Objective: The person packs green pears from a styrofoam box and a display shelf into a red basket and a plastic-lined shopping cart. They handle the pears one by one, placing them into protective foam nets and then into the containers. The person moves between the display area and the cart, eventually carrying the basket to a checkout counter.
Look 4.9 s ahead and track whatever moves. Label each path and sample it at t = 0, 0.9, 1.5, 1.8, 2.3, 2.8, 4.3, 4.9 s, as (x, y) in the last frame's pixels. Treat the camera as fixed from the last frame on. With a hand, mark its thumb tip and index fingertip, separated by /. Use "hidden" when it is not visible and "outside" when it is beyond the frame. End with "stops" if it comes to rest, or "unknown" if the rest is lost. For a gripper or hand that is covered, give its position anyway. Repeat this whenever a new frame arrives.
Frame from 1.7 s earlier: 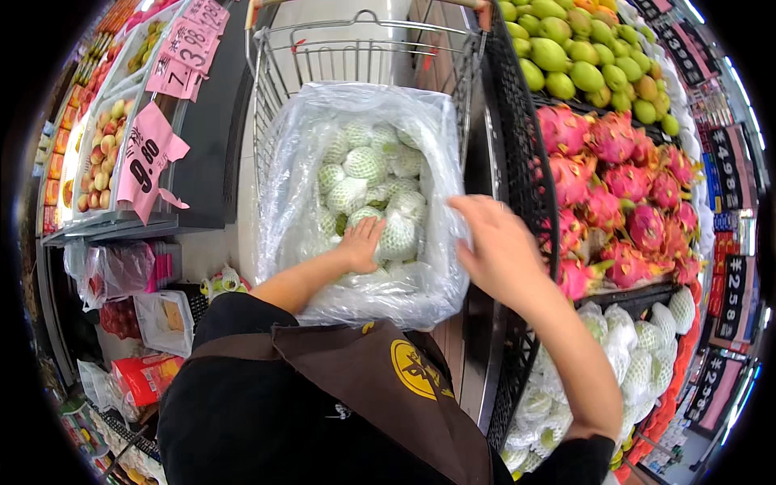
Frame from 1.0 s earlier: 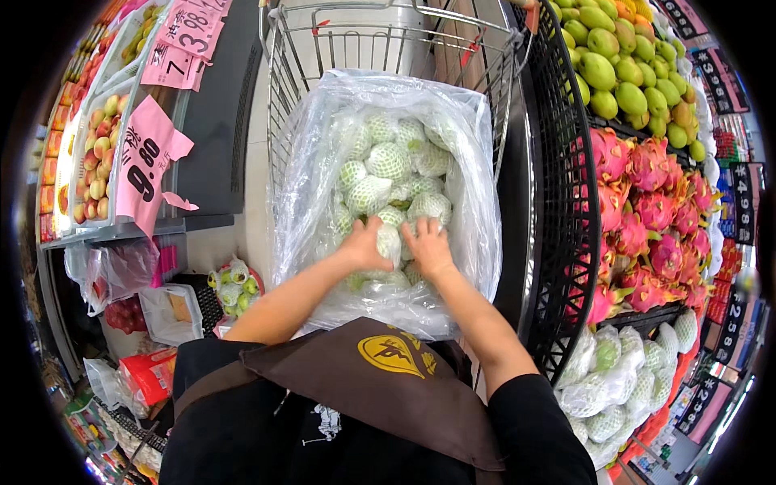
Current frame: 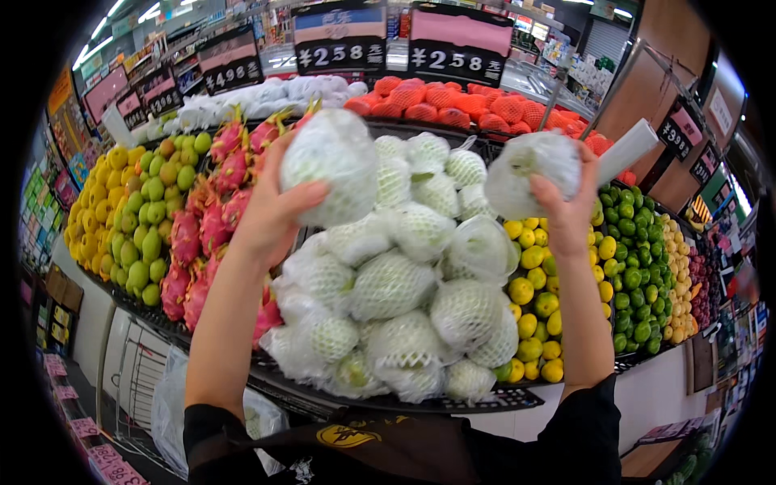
green fruit in white foam net: hidden hidden hidden (202, 428) (203, 432) (180, 422) (371, 120) (371, 120)
green fruit in white foam net: hidden hidden hidden (256, 403) (251, 410) (289, 349) (414, 123) (414, 123)
left hand: (334, 193)/(313, 136) (149, 275)/(128, 262) (217, 433)/(209, 426) (206, 438)/(192, 421) (213, 442)/(197, 419) (189, 426)/(168, 418) (156, 234)/(147, 211) (232, 437)/(219, 429)
right hand: (530, 179)/(565, 145) (525, 166)/(507, 122) (243, 429)/(232, 425) (261, 409)/(251, 404) (263, 419)/(243, 408) (307, 398)/(302, 288) (317, 116)/(315, 96) (225, 412)/(216, 409)

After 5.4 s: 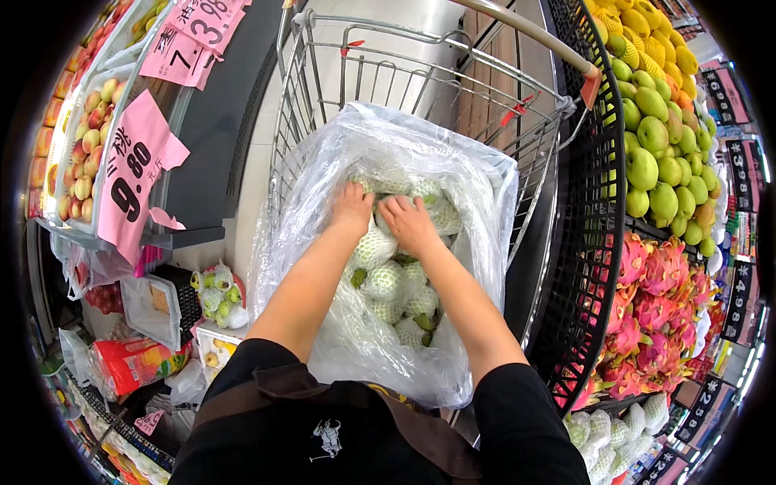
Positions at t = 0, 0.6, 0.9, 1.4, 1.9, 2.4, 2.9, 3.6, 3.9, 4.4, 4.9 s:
green fruit in white foam net: hidden (415, 237) (423, 263) (518, 447) outside outside (622, 458) stops
green fruit in white foam net: hidden (356, 222) (358, 225) (361, 218) (392, 183) (682, 438) (640, 470) (644, 433) stops
left hand: (357, 217)/(366, 196) (344, 232)/(363, 201) (337, 243)/(362, 204) (339, 227)/(372, 205) (390, 209)/(398, 161) (683, 455)/(700, 422) (640, 481)/(663, 456) (655, 431)/(661, 418) (648, 465)/(664, 442) (463, 204)/(464, 195) (388, 257)/(390, 218)
right hand: (399, 230)/(386, 203) (402, 255)/(419, 220) (410, 282)/(443, 252) (530, 476)/(531, 417) outside outside (623, 464)/(631, 454) (623, 476)/(625, 465) (624, 476)/(626, 465) unknown

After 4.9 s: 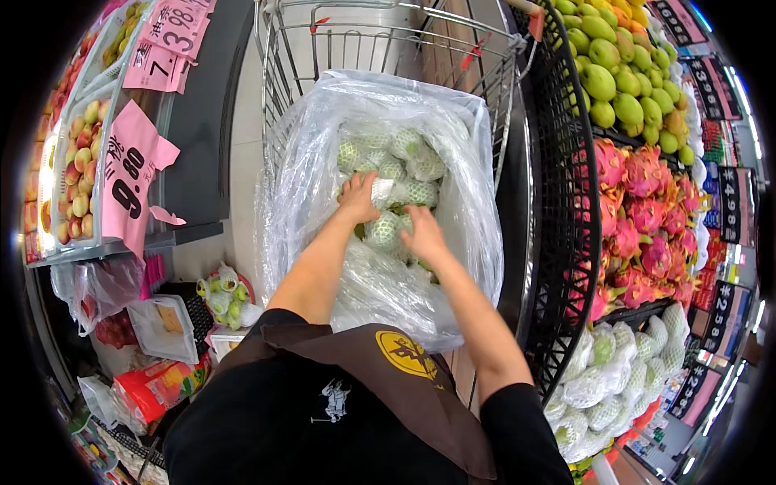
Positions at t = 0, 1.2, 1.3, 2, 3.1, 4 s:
green fruit in white foam net: (390, 232) (556, 380) (563, 394) (642, 416) hidden hidden
green fruit in white foam net: (373, 192) (371, 103) (362, 94) (668, 388) hidden hidden
left hand: (379, 211)/(373, 175) (407, 113)/(396, 101) (399, 111)/(382, 96) (657, 401)/(679, 397) (377, 315)/(368, 307) (333, 274)/(329, 262)
right hand: (402, 234)/(406, 210) (572, 400)/(573, 355) (576, 416)/(577, 371) (641, 413)/(644, 411) (562, 343)/(570, 317) (345, 297)/(350, 264)

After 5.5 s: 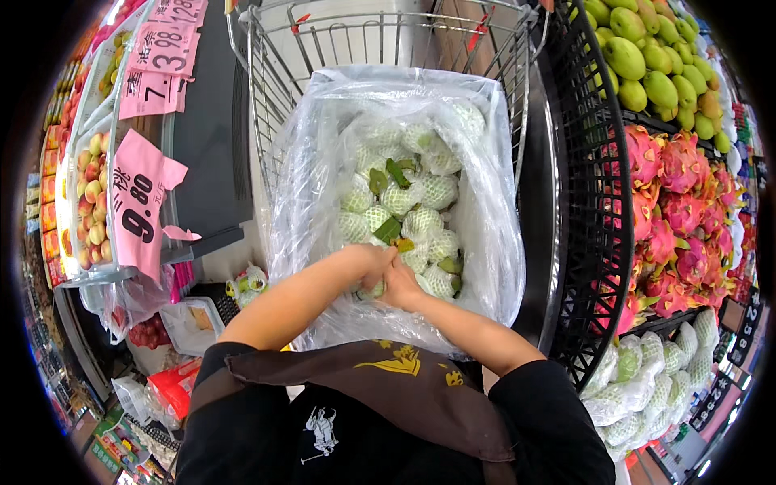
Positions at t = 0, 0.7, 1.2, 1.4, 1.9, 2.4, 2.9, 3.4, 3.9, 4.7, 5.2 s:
green fruit in white foam net: (381, 279) (463, 283) (610, 465) (657, 468) (682, 397) (680, 404) (678, 430) hidden hidden hidden hidden
green fruit in white foam net: hidden hidden (354, 218) (406, 219) (724, 399) (707, 362) (698, 411) hidden hidden hidden hidden
left hand: (371, 286)/(387, 255) (349, 257)/(355, 249) (350, 238)/(357, 220) (405, 194)/(404, 180) unknown
right hand: (373, 302)/(375, 256) (493, 305)/(477, 255) outside/(623, 458) outside/(655, 475) (686, 393)/(693, 389) (688, 394)/(696, 387) (678, 432)/(683, 435) outside/(529, 483) (512, 317)/(552, 295) (444, 283)/(456, 278) (376, 337)/(356, 288)

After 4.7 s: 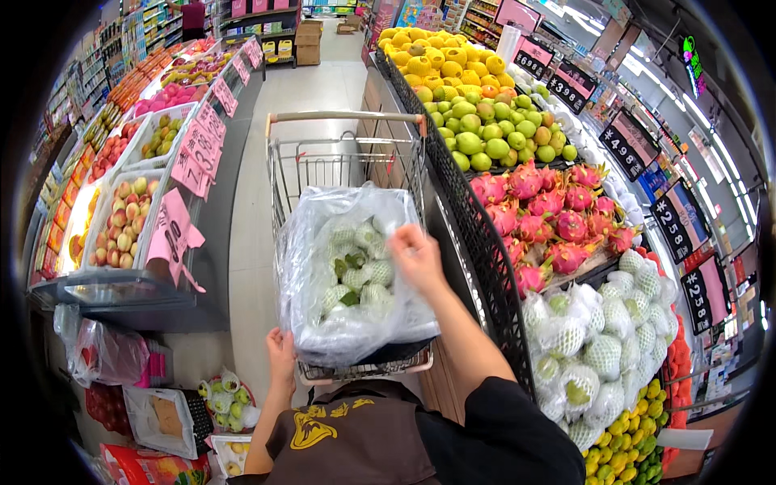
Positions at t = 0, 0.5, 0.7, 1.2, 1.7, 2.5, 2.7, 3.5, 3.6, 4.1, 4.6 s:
clear plastic liner bag: (354, 273) (354, 276) (357, 270) (358, 279) (366, 286) (372, 233) (371, 223) hidden hidden hidden hidden
black crate with white lining: (359, 279) (359, 279) (359, 279) (359, 279) (353, 269) (368, 253) (371, 246) (329, 213) (329, 213) hidden hidden
left hand: (290, 336)/(285, 333) (291, 307)/(287, 305) (374, 248)/(368, 241) (392, 348)/(389, 348) (347, 329)/(342, 321) (370, 301)/(353, 289) (315, 332)/(306, 333) (242, 445)/(247, 445) (244, 446)/(249, 445) (254, 426)/(258, 422) (247, 429)/(248, 426)
right hand: (390, 244)/(395, 242) (353, 340)/(336, 317) (356, 329)/(351, 318) (369, 237)/(388, 199) (352, 328)/(352, 323) (347, 266)/(337, 250) (353, 292)/(347, 279) (238, 355)/(247, 352) (234, 352)/(241, 348) (216, 364)/(219, 362) (223, 371)/(223, 371)

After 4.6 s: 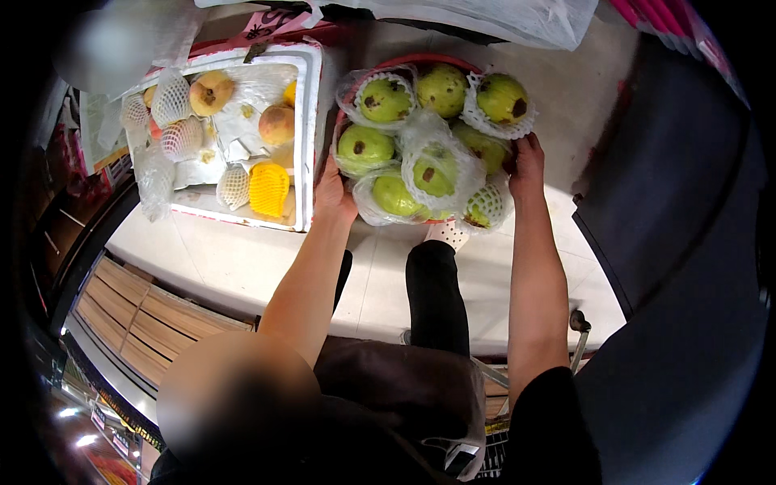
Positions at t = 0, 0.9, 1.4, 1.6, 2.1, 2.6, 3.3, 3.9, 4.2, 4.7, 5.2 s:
red basket of green fruit: (427, 143) (390, 347) hidden hidden hidden outside (128, 464) (79, 389) (64, 353) (47, 310) (40, 268)
left hand: (336, 148)/(348, 138) (263, 295)/(283, 270) outside outside outside outside (149, 460)/(144, 451) (91, 388)/(89, 379) (79, 355)/(78, 348) (59, 319)/(59, 312) (49, 276)/(49, 270)
right hand: (515, 136)/(514, 129) (543, 291)/(547, 289) unknown

